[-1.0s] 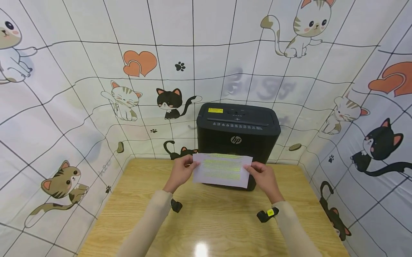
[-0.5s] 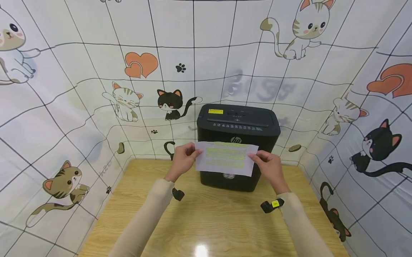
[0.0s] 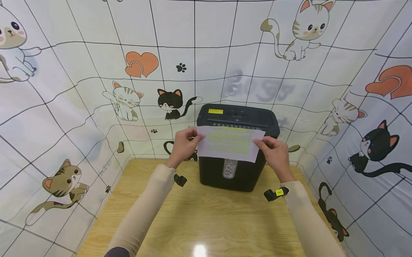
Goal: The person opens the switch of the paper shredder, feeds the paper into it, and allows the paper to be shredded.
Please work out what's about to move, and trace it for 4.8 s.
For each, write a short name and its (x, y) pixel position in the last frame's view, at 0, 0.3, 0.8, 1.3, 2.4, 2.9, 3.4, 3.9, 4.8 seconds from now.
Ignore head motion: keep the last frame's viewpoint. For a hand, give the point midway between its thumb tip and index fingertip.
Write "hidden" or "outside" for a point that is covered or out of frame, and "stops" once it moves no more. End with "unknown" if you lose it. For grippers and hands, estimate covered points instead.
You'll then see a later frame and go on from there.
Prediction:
white paper sheet with yellow highlighted text: (230, 143) (233, 134) (237, 119) (239, 107) (239, 111) (239, 113) (239, 114) (238, 117) (238, 122)
left hand: (206, 136) (208, 126) (211, 111) (214, 100) (216, 106) (218, 108) (218, 111) stops
right hand: (258, 141) (262, 132) (267, 116) (269, 104) (265, 110) (266, 115) (266, 118) stops

